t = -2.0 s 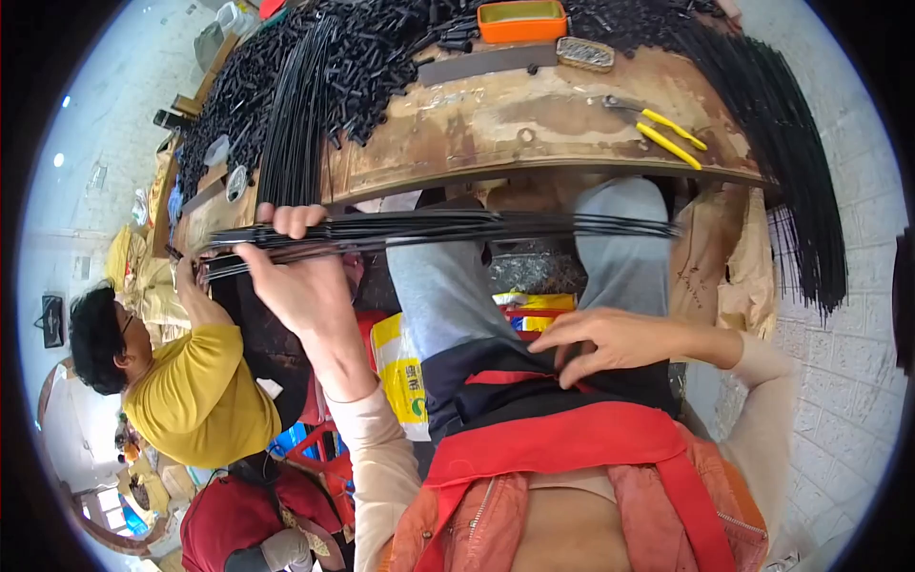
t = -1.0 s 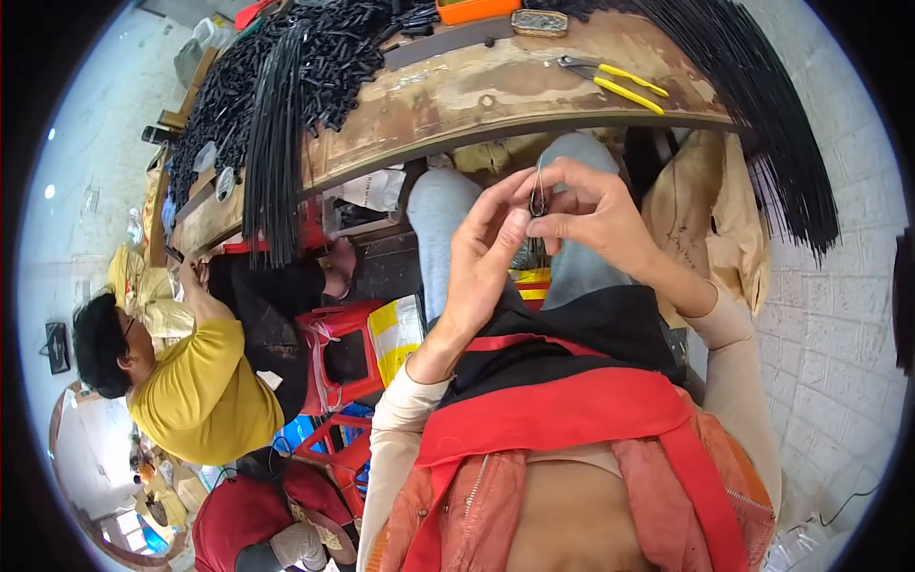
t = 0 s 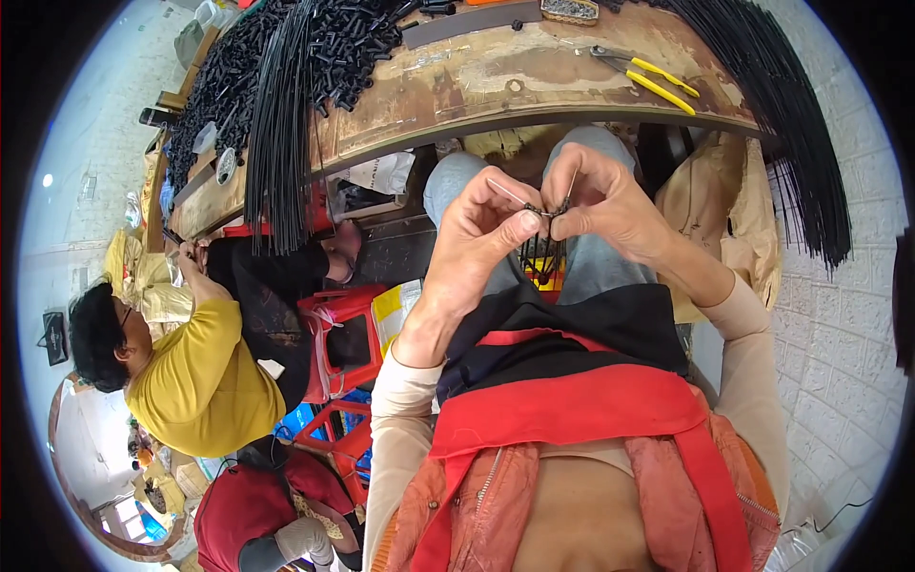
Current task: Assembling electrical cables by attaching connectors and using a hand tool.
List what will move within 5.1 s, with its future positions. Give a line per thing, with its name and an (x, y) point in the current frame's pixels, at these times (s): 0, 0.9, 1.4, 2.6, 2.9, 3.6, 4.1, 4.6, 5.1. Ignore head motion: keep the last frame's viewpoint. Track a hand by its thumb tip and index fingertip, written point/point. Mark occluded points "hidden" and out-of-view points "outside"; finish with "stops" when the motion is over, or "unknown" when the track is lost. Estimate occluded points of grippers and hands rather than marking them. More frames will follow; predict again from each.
wired bundle of black umbrella ribs: (540, 252) (544, 222) (498, 179) (565, 240) (574, 241) (573, 237) (574, 236) (576, 238) (587, 241)
black plastic notched cap: (516, 24) (516, 24) (516, 24) (598, 156) (614, 158) (599, 149) (601, 154) (614, 158) (626, 166)
left hand: (539, 220)/(527, 207) (544, 212)/(543, 193) (493, 156)/(487, 153) (581, 198)/(588, 167) (594, 193)/(603, 169) (590, 193)/(594, 164) (591, 193)/(598, 171) (595, 193)/(601, 171) (610, 202)/(608, 181)
right hand: (549, 237)/(566, 203) (561, 202)/(575, 173) (524, 41)/(531, 30) (612, 144)/(597, 141) (627, 157)/(612, 146) (615, 134)/(598, 130) (616, 151)/(611, 138) (626, 164)/(625, 150) (629, 191)/(633, 164)

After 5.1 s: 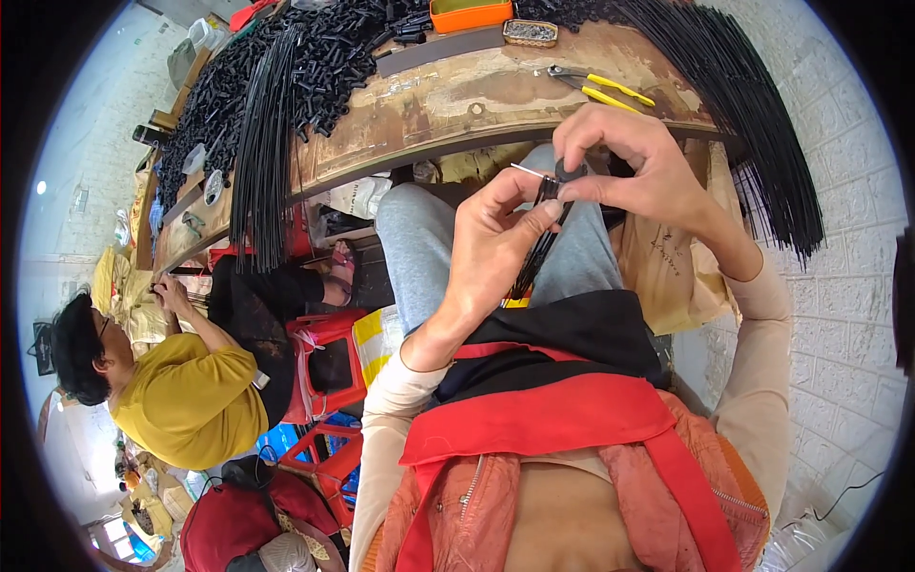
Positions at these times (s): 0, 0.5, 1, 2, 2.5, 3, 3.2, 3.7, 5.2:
wired bundle of black umbrella ribs: (538, 246) (549, 239) (562, 250) (496, 229) (486, 228) (481, 238) (442, 206) (450, 183) (469, 268)
black plastic notched cap: (568, 172) (584, 179) (587, 198) (471, 148) (458, 147) (442, 157) (397, 149) (430, 144) (453, 222)
yellow-handled pliers: (600, 87) (600, 87) (600, 87) (600, 87) (600, 87) (600, 87) (600, 87) (597, 72) (547, 227)
left hand: (559, 208)/(556, 190) (557, 204)/(565, 193) (568, 207)/(578, 203) (493, 168)/(472, 137) (464, 160)/(458, 123) (463, 163)/(454, 132) (426, 154)/(416, 125) (453, 145)/(448, 137) (490, 238)/(495, 194)
right hand: (575, 196)/(576, 170) (593, 201)/(599, 176) (605, 212)/(600, 189) (498, 222)/(493, 213) (483, 226)/(487, 225) (477, 228)/(481, 229) (523, 182)/(524, 175) (599, 88)/(600, 76) (588, 255)/(573, 227)

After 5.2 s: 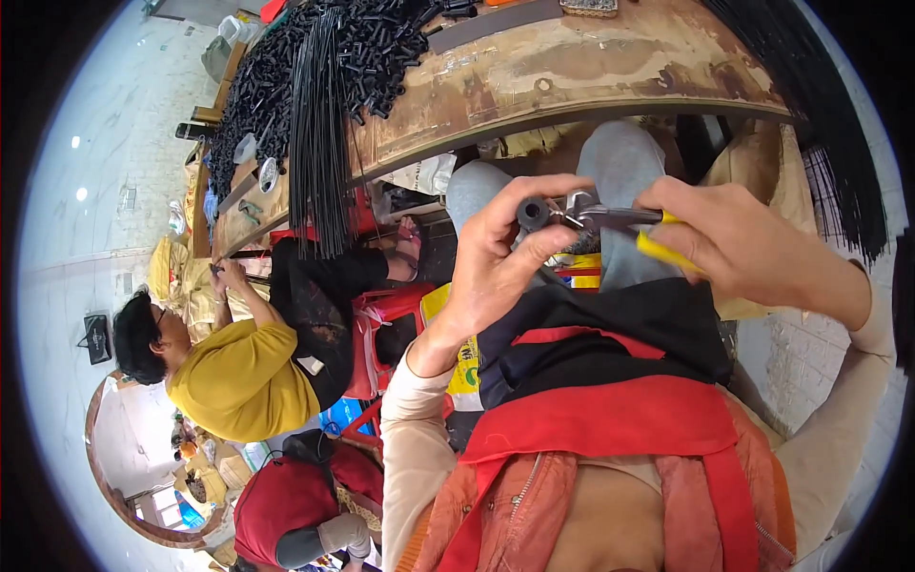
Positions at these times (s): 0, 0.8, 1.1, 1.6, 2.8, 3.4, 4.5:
wired bundle of black umbrella ribs: (550, 265) (544, 255) (553, 266) (550, 255) (524, 198) (524, 192) (572, 254)
black plastic notched cap: (533, 214) (524, 192) (538, 217) (531, 197) (494, 156) (508, 150) (562, 174)
yellow-handled pliers: (636, 226) (625, 189) (637, 258) (618, 203) (591, 3) outside (676, 129)
left hand: (574, 233)/(577, 183) (565, 210)/(570, 165) (565, 236)/(584, 189) (564, 213)/(568, 179) (513, 152)/(527, 142) (511, 153)/(526, 120) (553, 179)/(593, 142)
right hand: (675, 255)/(660, 224) (654, 227)/(663, 169) (673, 310)/(649, 280) (633, 232)/(606, 177) (610, 10)/(604, 5) outside (612, 180)/(614, 159)

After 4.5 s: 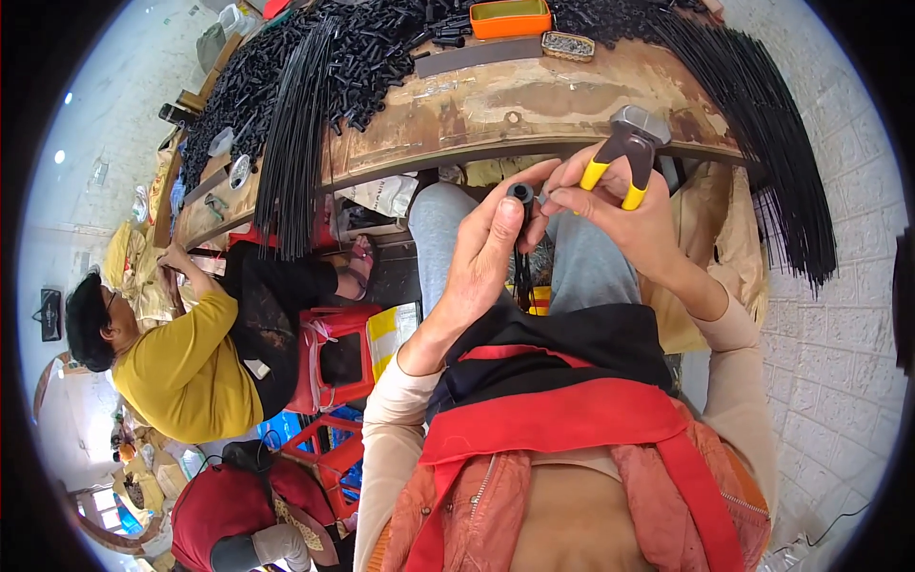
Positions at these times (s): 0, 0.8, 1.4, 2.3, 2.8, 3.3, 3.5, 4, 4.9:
wired bundle of black umbrella ribs: (523, 265) (532, 266) (501, 254) (505, 277) (445, 301) (352, 291) (407, 367) hidden hidden
black plastic notched cap: (520, 193) (536, 195) (504, 181) (511, 208) (371, 196) hidden hidden hidden hidden
yellow-handled pliers: (623, 157) (641, 186) (587, 222) (604, 236) (546, 194) (659, 73) (640, 74) (658, 98) (648, 96)
left hand: (513, 194)/(550, 169) (534, 197)/(562, 171) (483, 183)/(525, 180) (502, 217)/(538, 222) (320, 199)/(397, 151) (319, 293)/(329, 281) (391, 313)/(396, 311) (423, 303)/(428, 301) (566, 243)/(573, 240)
right hand: (564, 201)/(567, 183) (569, 210)/(577, 192) (587, 241)/(589, 241) (601, 267)/(596, 268) (529, 219)/(547, 215) (660, 81)/(661, 65) (654, 87)/(641, 65) (646, 113)/(648, 96) (640, 119)/(645, 105)

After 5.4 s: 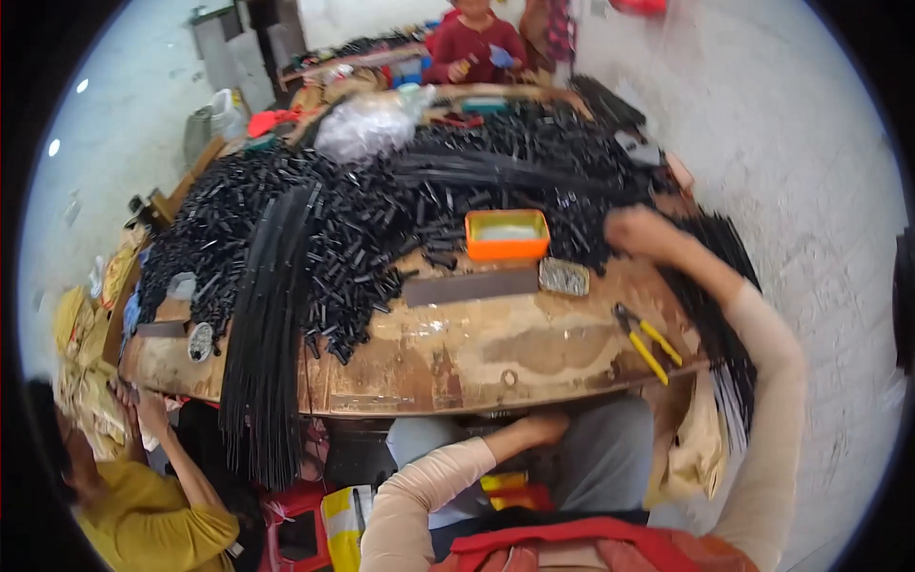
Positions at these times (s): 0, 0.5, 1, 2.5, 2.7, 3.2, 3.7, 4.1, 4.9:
bundle of long black ribs: (508, 170) (508, 170) (495, 168) (647, 274) (630, 273) (668, 304) (534, 227) (530, 193) (680, 168)
left hand: (551, 435)/(551, 430) (525, 442)/(527, 438) (531, 430)/(532, 423) (544, 342)/(584, 236) (516, 394)/(609, 352) (632, 467)/(624, 457) (572, 344)/(539, 360) (594, 314)/(582, 339) (687, 343)/(671, 350)
right hand: (616, 240)/(614, 241) (605, 202)/(588, 184) (602, 174)/(604, 166) outside (726, 4)/(766, 9) (676, 61)/(710, 53) (687, 187)/(624, 177) (596, 371)/(581, 314) (625, 379)/(631, 370)

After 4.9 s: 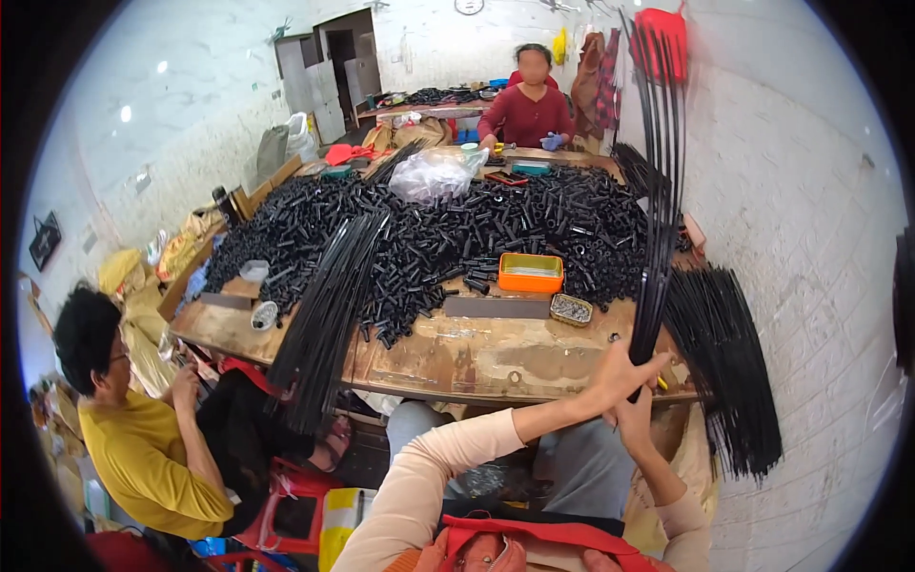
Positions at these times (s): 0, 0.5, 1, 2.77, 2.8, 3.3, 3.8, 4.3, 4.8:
bundle of long black ribs: (661, 214) (599, 200) (565, 170) (566, 181) (565, 182) hidden hidden hidden hidden
small bunch of long black ribs: hidden hidden hidden hidden hidden hidden (721, 375) (740, 330) (766, 324)
left hand: (662, 355)/(650, 363) (578, 428)/(589, 416) (532, 461)/(540, 454) (547, 470)/(547, 449) (544, 473)/(545, 454) (507, 461)/(507, 461) (505, 479)/(505, 479) (491, 515)/(487, 507) (269, 306)/(266, 305)
right hand: (611, 385)/(618, 380) (604, 272)/(624, 282) (566, 199)/(582, 203) (574, 186)/(591, 185) (575, 183)/(592, 183) (620, 378)/(632, 377) (715, 377)/(717, 377) (731, 346)/(738, 341) (759, 323)/(757, 334)

